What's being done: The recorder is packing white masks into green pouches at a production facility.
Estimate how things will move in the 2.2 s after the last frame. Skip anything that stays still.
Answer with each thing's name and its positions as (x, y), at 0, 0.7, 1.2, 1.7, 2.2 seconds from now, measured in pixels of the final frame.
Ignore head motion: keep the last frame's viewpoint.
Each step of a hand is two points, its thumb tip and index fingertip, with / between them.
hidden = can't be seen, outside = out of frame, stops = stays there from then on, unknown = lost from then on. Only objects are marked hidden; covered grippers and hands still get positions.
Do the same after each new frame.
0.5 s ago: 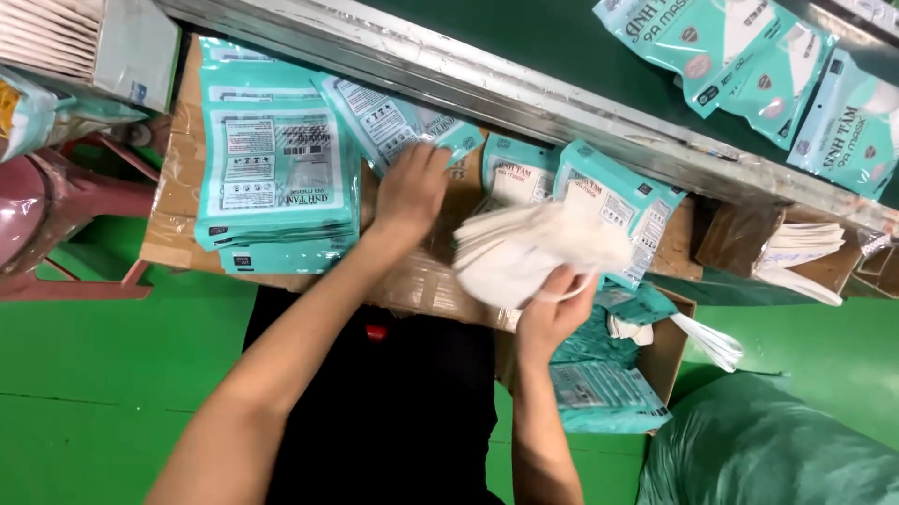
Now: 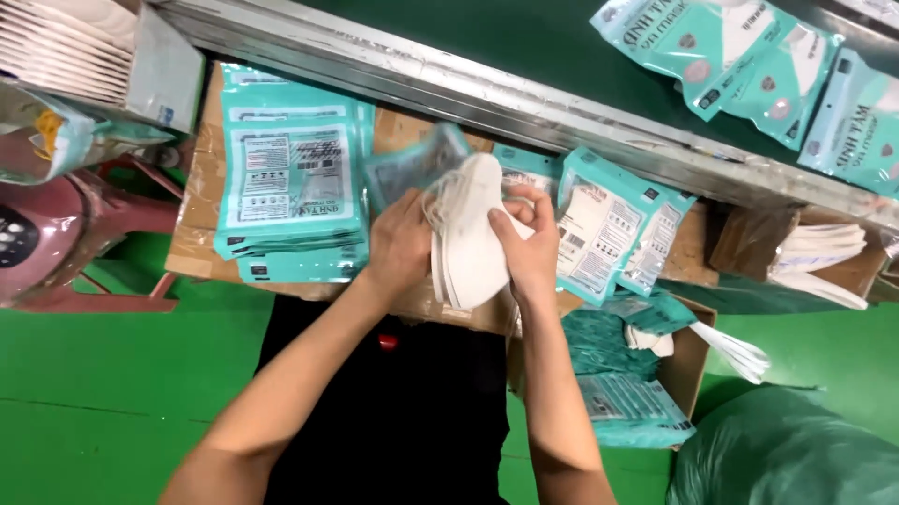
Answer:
stack of white masks: (471, 233) (462, 254) (473, 186) (482, 232) (493, 292)
green mask pouch: (412, 168) (465, 172) (452, 159) (486, 261) (493, 285)
left hand: (443, 228)/(443, 205) (432, 242)/(409, 199) (460, 255)/(462, 236) (481, 268)/(482, 224) (439, 247)/(439, 239)
right hand: (493, 214)/(500, 195) (496, 235)/(514, 218) (484, 249)/(478, 244) (504, 269)/(518, 246) (570, 236)/(569, 231)

